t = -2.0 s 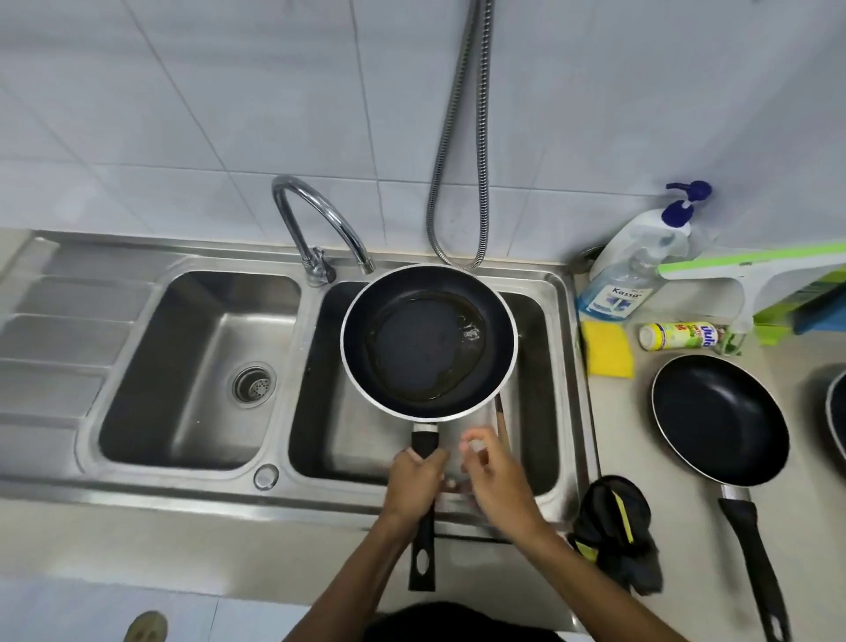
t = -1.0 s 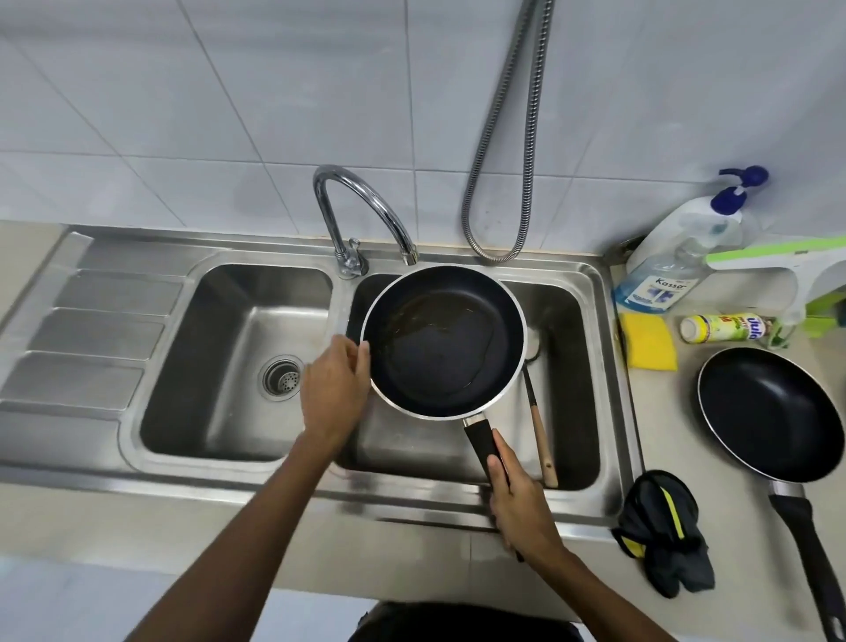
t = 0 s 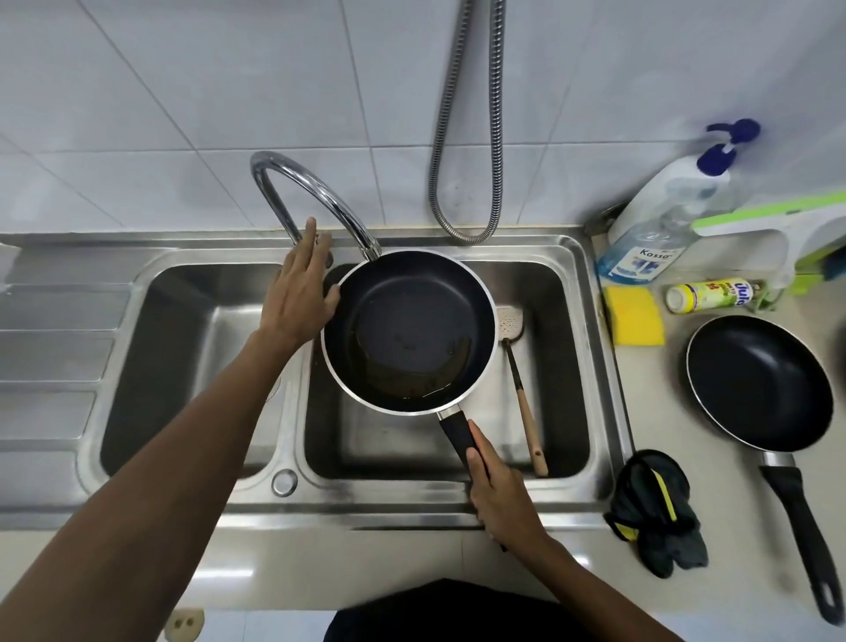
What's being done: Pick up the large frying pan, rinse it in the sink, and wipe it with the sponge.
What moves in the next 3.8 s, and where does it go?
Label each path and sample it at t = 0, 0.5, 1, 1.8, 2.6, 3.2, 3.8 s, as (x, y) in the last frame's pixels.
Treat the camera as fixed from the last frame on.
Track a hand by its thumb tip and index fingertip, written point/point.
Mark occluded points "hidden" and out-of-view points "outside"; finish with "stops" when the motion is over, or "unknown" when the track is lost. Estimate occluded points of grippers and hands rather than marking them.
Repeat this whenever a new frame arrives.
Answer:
large purple frying pan with black interior: (410, 334) (412, 332) (408, 333) (412, 332) (406, 340) (433, 333) (418, 331)
left hand: (334, 291)/(324, 236) (350, 328)/(314, 297) (355, 373)/(334, 370) (479, 421)/(492, 437) (470, 424)/(491, 452) (488, 415)/(512, 446) (475, 418)/(495, 455)
right hand: (465, 451)/(463, 421) (467, 454)/(464, 421) (468, 455)/(465, 424) (471, 453)/(464, 423) (465, 457)/(462, 424) (486, 459)/(486, 423) (475, 462)/(473, 424)

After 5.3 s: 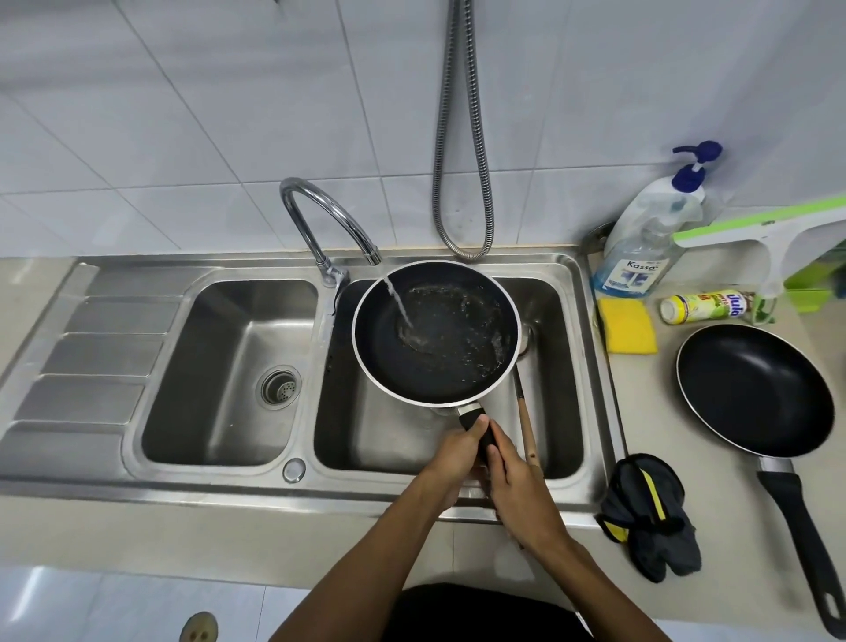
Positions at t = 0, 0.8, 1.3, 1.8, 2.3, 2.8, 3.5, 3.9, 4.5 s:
large purple frying pan with black interior: (436, 334) (442, 352) (457, 342) (442, 328) (441, 316) (438, 319) (432, 360) (415, 376) (432, 358)
black and yellow cleaning cloth: (649, 515) (649, 515) (649, 515) (649, 515) (649, 515) (649, 515) (649, 515) (649, 515) (644, 496)
chrome faucet lever: (338, 289) (338, 289) (338, 289) (338, 289) (331, 280) (330, 259) stops
left hand: (486, 419)/(501, 438) (500, 411)/(515, 436) (511, 400)/(517, 429) (394, 372)/(396, 389) (342, 302)/(341, 287) (351, 305)/(333, 278) (463, 416)/(502, 452) (479, 433)/(475, 463) (466, 436)/(444, 478)
right hand: (490, 447)/(484, 414) (494, 448)/(496, 410) (490, 442)/(491, 400) (505, 448)/(508, 396) (511, 438)/(520, 383) (507, 440)/(514, 387) (473, 460)/(459, 443) (474, 476)/(453, 466) (638, 510)/(635, 475)

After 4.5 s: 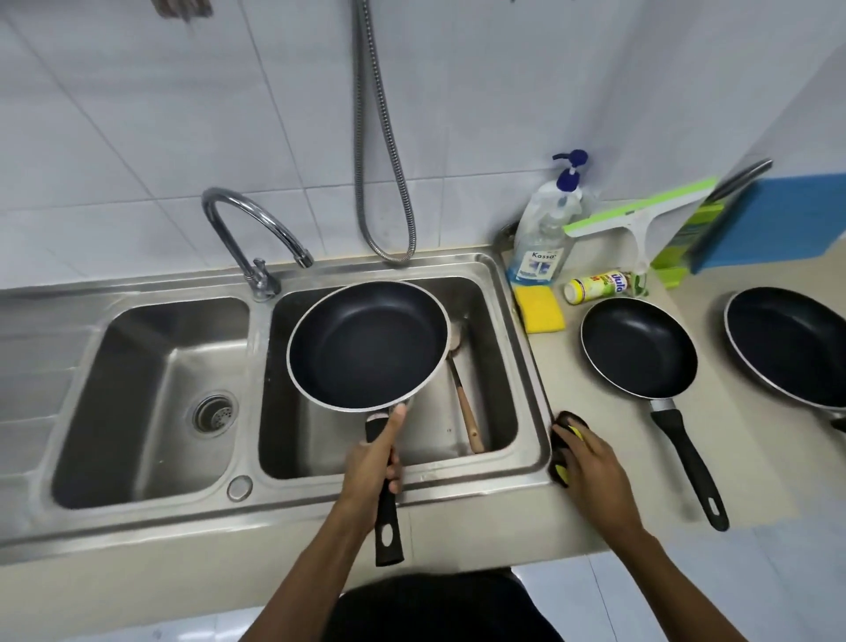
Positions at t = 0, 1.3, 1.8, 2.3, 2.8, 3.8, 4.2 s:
large purple frying pan with black interior: (370, 347) (460, 346) (469, 360) (431, 319) (432, 319) (436, 330) (429, 339)
black and yellow cleaning cloth: (567, 447) (399, 312) (396, 378) (461, 373) (441, 387) (418, 382) (453, 374)
left hand: (409, 415)/(392, 456) (416, 468)/(391, 480) (416, 483)/(396, 496) (407, 450)/(388, 464) (413, 446)/(390, 462) (409, 458)/(383, 475) (406, 462)/(383, 477)
right hand: (564, 460)/(558, 431) (408, 298)/(416, 267) (377, 381)/(376, 340) (463, 372)/(455, 341) (455, 396)/(425, 358) (414, 399)/(392, 368) (446, 362)/(448, 334)

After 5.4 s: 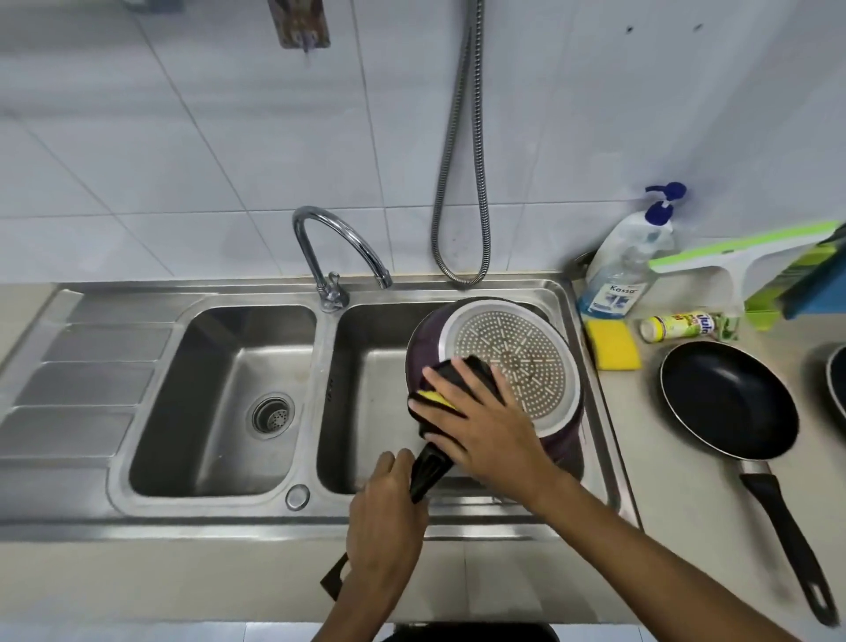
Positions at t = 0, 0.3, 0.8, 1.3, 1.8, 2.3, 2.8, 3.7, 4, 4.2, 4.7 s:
large purple frying pan with black interior: (498, 371) (494, 388) (499, 357) (489, 355) (506, 341) (525, 356) (509, 347) (510, 342) (529, 345) (512, 344) (541, 375)
black and yellow cleaning cloth: (447, 394) (444, 312) (483, 383) (563, 334) (501, 384) (423, 394) (560, 359) (492, 424) (455, 396) (581, 373) (640, 531)
left hand: (415, 495)/(414, 481) (418, 493)/(408, 484) (433, 473)/(419, 472) (443, 460)/(422, 455) (453, 455)/(426, 455) (483, 482)/(462, 491) (460, 477)/(431, 482) (460, 468)/(445, 465) (491, 474)/(479, 483) (494, 472)/(478, 484) (549, 503)/(542, 531)
right hand: (430, 439)/(414, 408) (427, 297)/(431, 301) (462, 409)/(447, 377) (561, 316)/(557, 307) (508, 359)/(503, 331) (421, 370)/(416, 341) (564, 368)/(564, 331) (493, 407)/(493, 372) (470, 350)/(455, 324) (594, 345)/(585, 312) (641, 521)/(641, 479)

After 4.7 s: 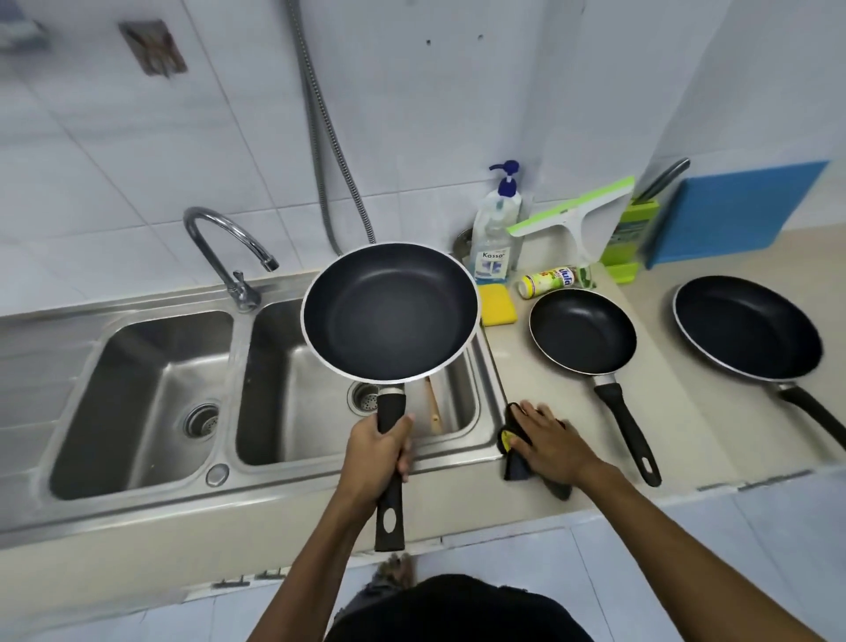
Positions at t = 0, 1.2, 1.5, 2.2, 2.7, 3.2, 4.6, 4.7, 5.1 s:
large purple frying pan with black interior: (391, 314) (486, 280) (577, 275) (795, 312) (814, 350) (786, 346) (748, 342) stops
left hand: (411, 418)/(404, 439) (544, 397)/(557, 405) (665, 399)/(679, 407) outside outside outside outside outside outside
right hand: (504, 430)/(514, 404) (556, 425)/(554, 391) (683, 430)/(685, 395) outside outside outside outside outside outside

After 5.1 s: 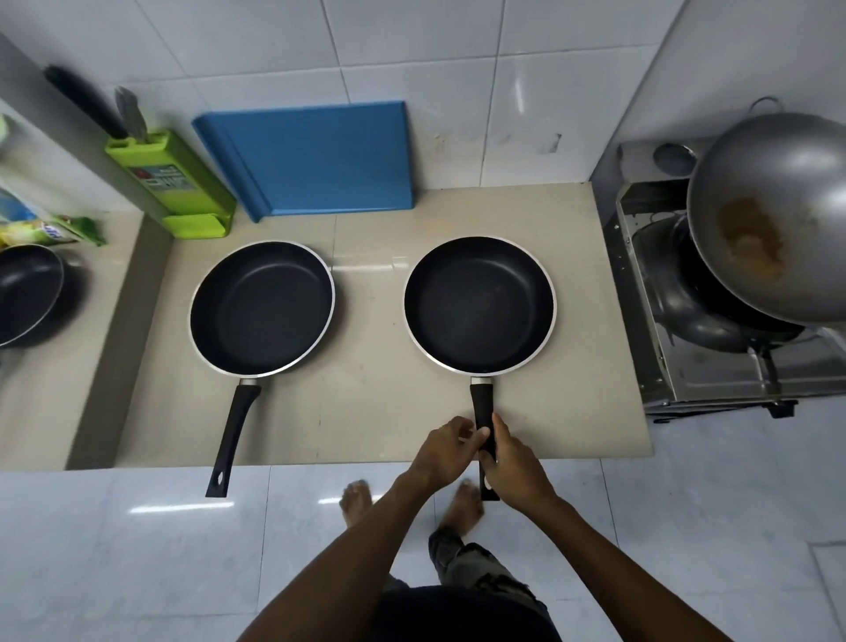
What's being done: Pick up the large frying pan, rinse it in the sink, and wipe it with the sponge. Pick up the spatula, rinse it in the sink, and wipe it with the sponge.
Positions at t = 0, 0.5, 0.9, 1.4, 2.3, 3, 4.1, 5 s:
large purple frying pan with black interior: (480, 306) (508, 291) (508, 291) hidden hidden hidden hidden hidden
left hand: (485, 429)/(473, 430) (307, 432)/(301, 401) outside outside outside outside outside outside
right hand: (478, 449)/(494, 412) (349, 422)/(356, 385) (25, 468)/(30, 427) outside outside outside outside outside

